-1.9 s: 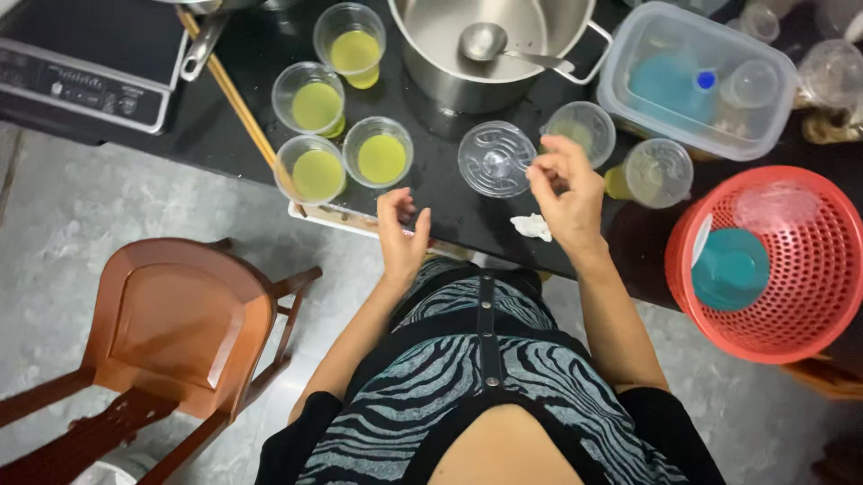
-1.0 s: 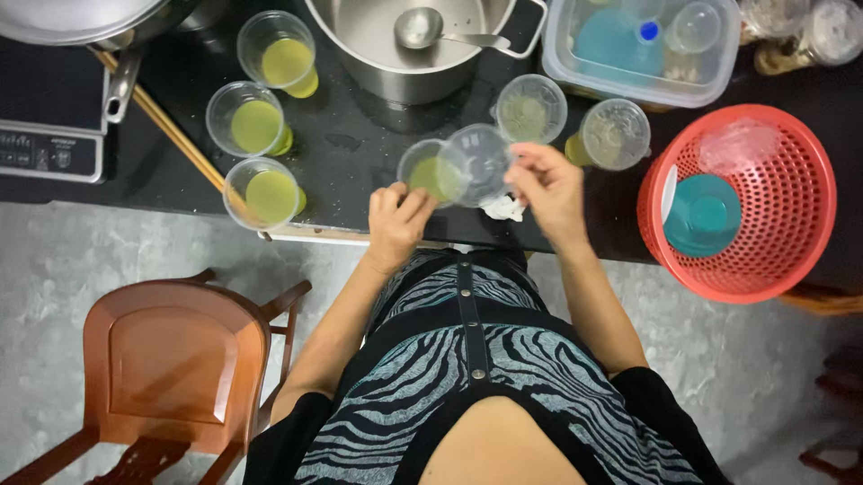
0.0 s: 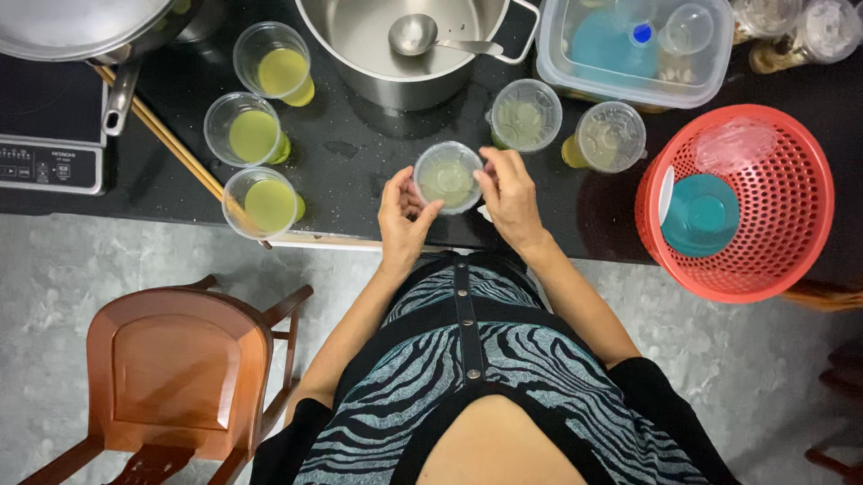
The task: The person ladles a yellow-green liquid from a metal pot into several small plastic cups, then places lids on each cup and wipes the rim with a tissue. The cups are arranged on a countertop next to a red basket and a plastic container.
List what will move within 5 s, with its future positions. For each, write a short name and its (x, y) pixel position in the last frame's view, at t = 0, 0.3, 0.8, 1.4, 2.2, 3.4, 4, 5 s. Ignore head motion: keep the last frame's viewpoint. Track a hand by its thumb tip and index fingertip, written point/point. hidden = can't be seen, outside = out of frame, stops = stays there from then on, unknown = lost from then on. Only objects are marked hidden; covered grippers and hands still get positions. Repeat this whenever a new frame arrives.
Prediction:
left hand: (442, 203)/(413, 169) (439, 201)/(412, 174) (422, 191)/(423, 190) (423, 179)/(418, 183) (428, 146)/(430, 154) (423, 158)/(424, 160) (420, 152)/(425, 162) (427, 153)/(432, 157)
right hand: (478, 173)/(483, 151) (478, 183)/(477, 167) (479, 176)/(479, 177) (477, 174)/(478, 177) (468, 174)/(469, 175) stops

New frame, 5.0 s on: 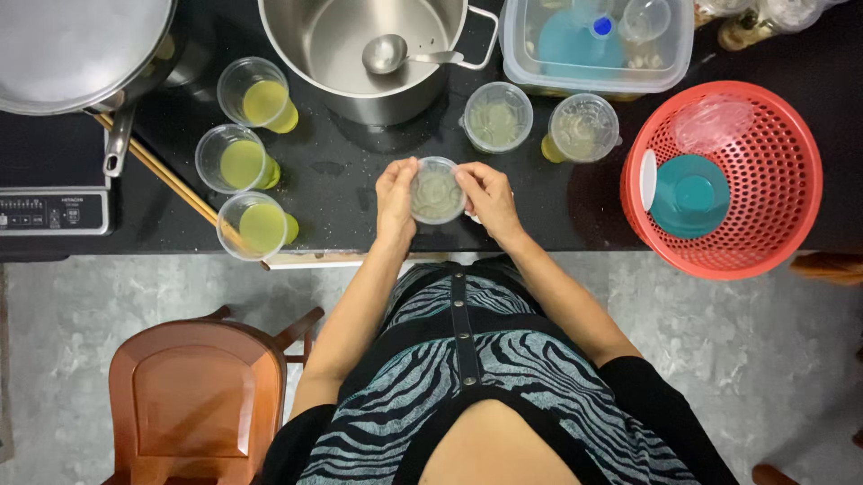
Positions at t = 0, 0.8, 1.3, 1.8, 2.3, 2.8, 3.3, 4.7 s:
clear plastic cup of yellow-green liquid: (436, 191) (440, 190) (442, 153) (456, 143) stops
clear plastic cup of yellow-green liquid: (256, 226) (256, 226) (256, 226) (256, 226) (256, 226) (256, 226) (256, 226) (404, 203)
clear round plastic lid: (436, 189) (440, 188) (442, 150) (457, 140) stops
clear round plastic lid: hidden hidden hidden hidden (741, 139) hidden hidden (604, 162)
crumpled white tissue: (473, 214) (473, 214) (473, 214) (538, 223) (522, 208) stops
left hand: (413, 160)/(418, 164) (383, 195)/(401, 187) (388, 156)/(415, 146) (436, 213)/(440, 219) (442, 222)/(457, 234) (429, 232)/(444, 241) (353, 250)/(301, 256) (432, 223)/(365, 192)
right hand: (459, 173)/(451, 173) (480, 194)/(469, 180) (467, 173)/(462, 153) (560, 204)/(553, 203) (716, 159)/(811, 120) (747, 129)/(777, 113) (758, 124)/(763, 117) (639, 183)/(645, 172)

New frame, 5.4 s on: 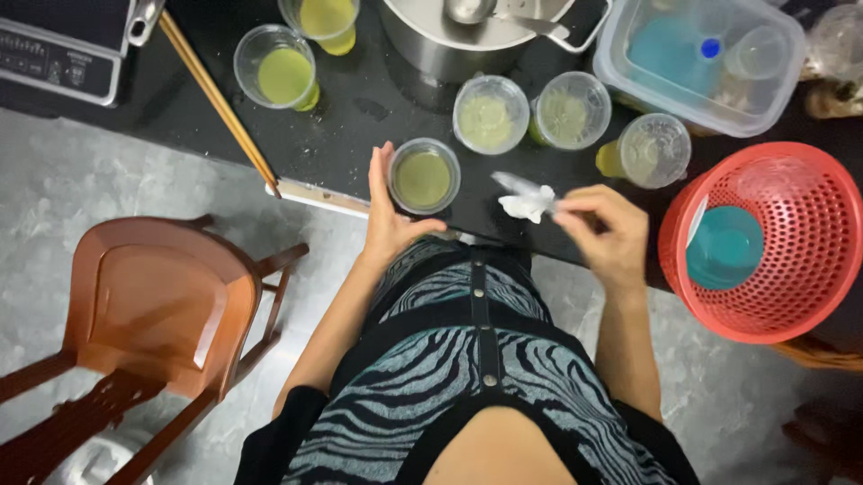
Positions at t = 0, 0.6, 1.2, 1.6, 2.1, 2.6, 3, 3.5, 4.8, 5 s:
clear round plastic lid: (523, 189) (420, 172) (421, 169) (422, 170) (497, 242) (512, 230) (512, 229) (512, 232) (490, 194) (477, 194)
crumpled white tissue: (526, 205) (526, 205) (526, 205) (526, 205) (522, 198) (518, 232) (524, 216) (565, 195) (560, 199) (556, 212)
left hand: (443, 226)/(373, 151) (408, 208)/(383, 182) (407, 196)/(389, 178) (404, 199)/(384, 183) (459, 248)/(460, 242) (480, 235)/(486, 229) (478, 237)/(483, 230) (477, 238)/(480, 232) (460, 211)/(461, 209) (446, 205)/(445, 206)
right hand: (557, 207)/(567, 201) (457, 200)/(447, 186) (458, 177)/(460, 160) (466, 184)/(468, 164) (520, 206)/(531, 189) (526, 250)/(517, 240) (527, 236)/(521, 224) (560, 213)/(556, 206) stops

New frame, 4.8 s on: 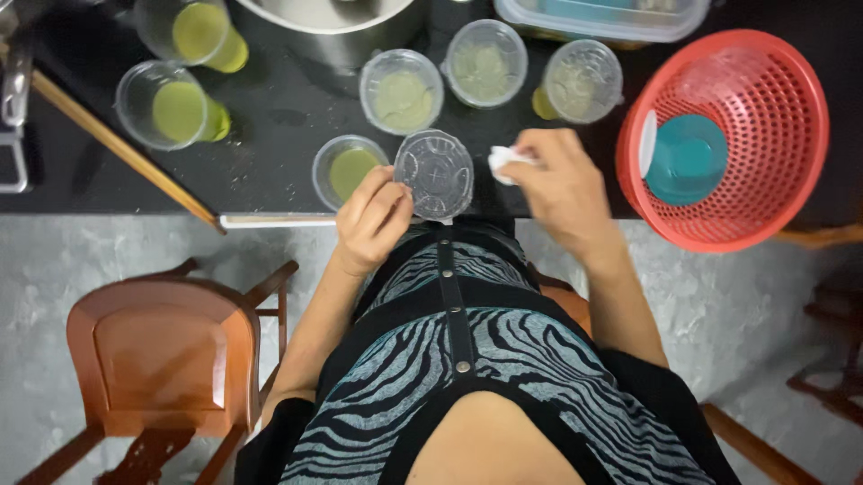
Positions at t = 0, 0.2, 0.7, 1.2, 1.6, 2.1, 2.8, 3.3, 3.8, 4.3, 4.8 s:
clear plastic cup of yellow-green liquid: (351, 172) (351, 172) (351, 172) (351, 172) (372, 174) (376, 175) (378, 176) stops
clear round plastic lid: (433, 174) (419, 176) (397, 199) (381, 172) (382, 168) (386, 168) stops
crumpled white tissue: (507, 162) (513, 175) (538, 176) stops
left hand: (408, 198)/(407, 196) (393, 195)/(388, 196) (367, 214)/(356, 198) (354, 185)/(341, 173) (348, 179)/(352, 176) (361, 185)/(366, 194) (355, 173)/(356, 180) (352, 162)/(353, 167) (356, 154)/(357, 161) (370, 149)/(369, 154) (358, 157)/(360, 156)
right hand: (517, 181)/(507, 176) (520, 181)/(515, 172) (437, 190)/(432, 177) (415, 175)/(418, 154) (415, 169)/(415, 161) (416, 165)/(418, 163) (416, 161)/(412, 158) (415, 155)/(409, 154) (419, 170)/(411, 160) stops

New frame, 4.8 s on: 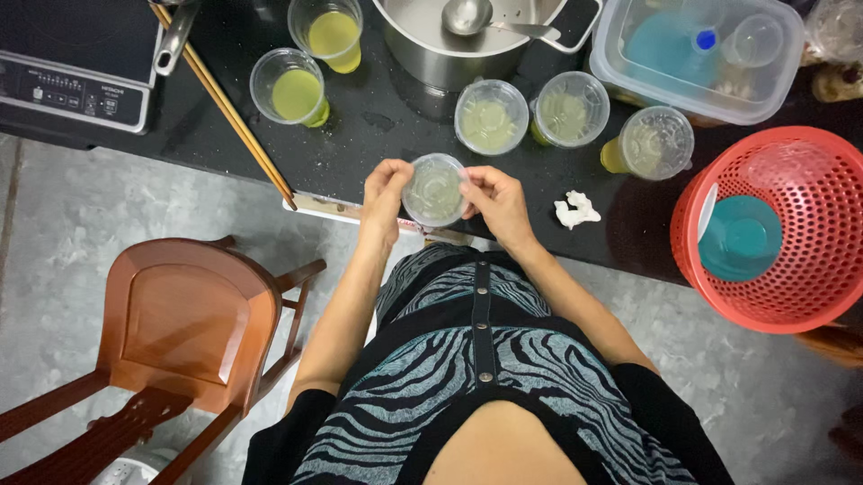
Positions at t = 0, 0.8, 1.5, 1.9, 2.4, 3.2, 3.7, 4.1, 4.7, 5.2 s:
clear plastic cup of yellow-green liquid: (436, 191) (438, 191) (440, 197) (446, 200) (444, 208) (461, 209) (566, 191) (570, 192) (595, 198) (595, 198)
clear round plastic lid: (436, 189) (438, 189) (441, 196) (446, 199) (445, 205) (464, 207) (570, 190) (573, 191) (599, 197) (599, 197)
clear round plastic lid: (789, 171) (789, 171) (789, 171) (789, 171) (789, 171) (789, 171) (789, 171) (789, 171) (789, 171) (780, 198)
left hand: (409, 168)/(411, 168) (427, 156)/(422, 164) (427, 157)/(423, 168) (426, 164)/(427, 175) (434, 169)/(432, 180) (407, 166)/(438, 179) (438, 192)/(450, 195) (448, 198)/(456, 200) (453, 200)/(460, 203) (454, 202)/(461, 203)
right hand: (463, 186)/(459, 174) (465, 189)/(461, 180) (466, 182)/(458, 177) (473, 193)/(467, 187) (470, 187)/(462, 184) (485, 202)/(477, 192) (590, 193)/(581, 184) (591, 199)/(588, 186) (838, 192)/outside (791, 206)/(819, 181)

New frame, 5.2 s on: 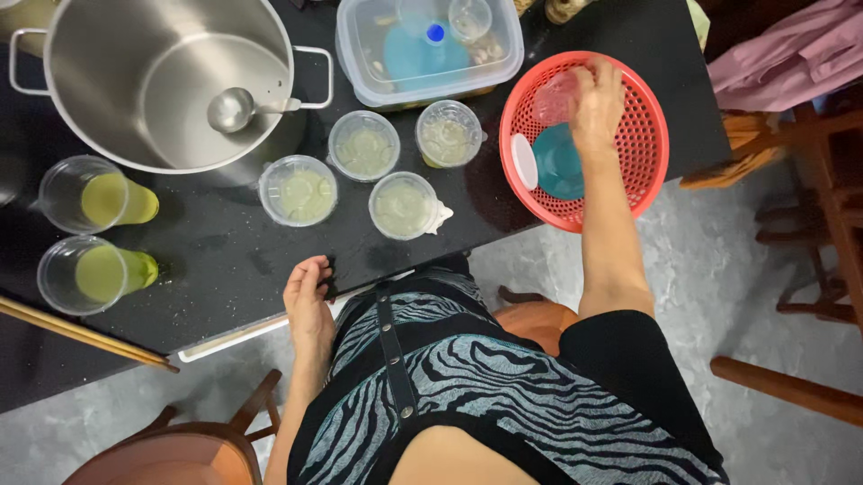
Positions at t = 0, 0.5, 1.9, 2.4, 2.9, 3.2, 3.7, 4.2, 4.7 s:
clear plastic cup of yellow-green liquid: (94, 273) (94, 273) (94, 273) (101, 262) (223, 281) (281, 276) stops
clear round plastic lid: (561, 98) (638, 31) (422, 162) (357, 255) (298, 287) (283, 280) (277, 273) (267, 272) (269, 274)
left hand: (313, 264)/(321, 260) (316, 260)/(324, 256) (119, 285)/(85, 289) (159, 258)/(12, 251) (267, 291)/(152, 261) (328, 297)/(222, 252) (284, 309)/(232, 287) (264, 302)/(233, 292) (262, 304)/(231, 294)
right hand: (575, 99)/(576, 70) (625, 38)/(636, 31) (396, 138)/(391, 149) (351, 229)/(344, 233) (324, 264)/(310, 260) (320, 272)/(308, 258) (308, 272)/(301, 249) (293, 270)/(287, 242) (291, 271)/(288, 247)

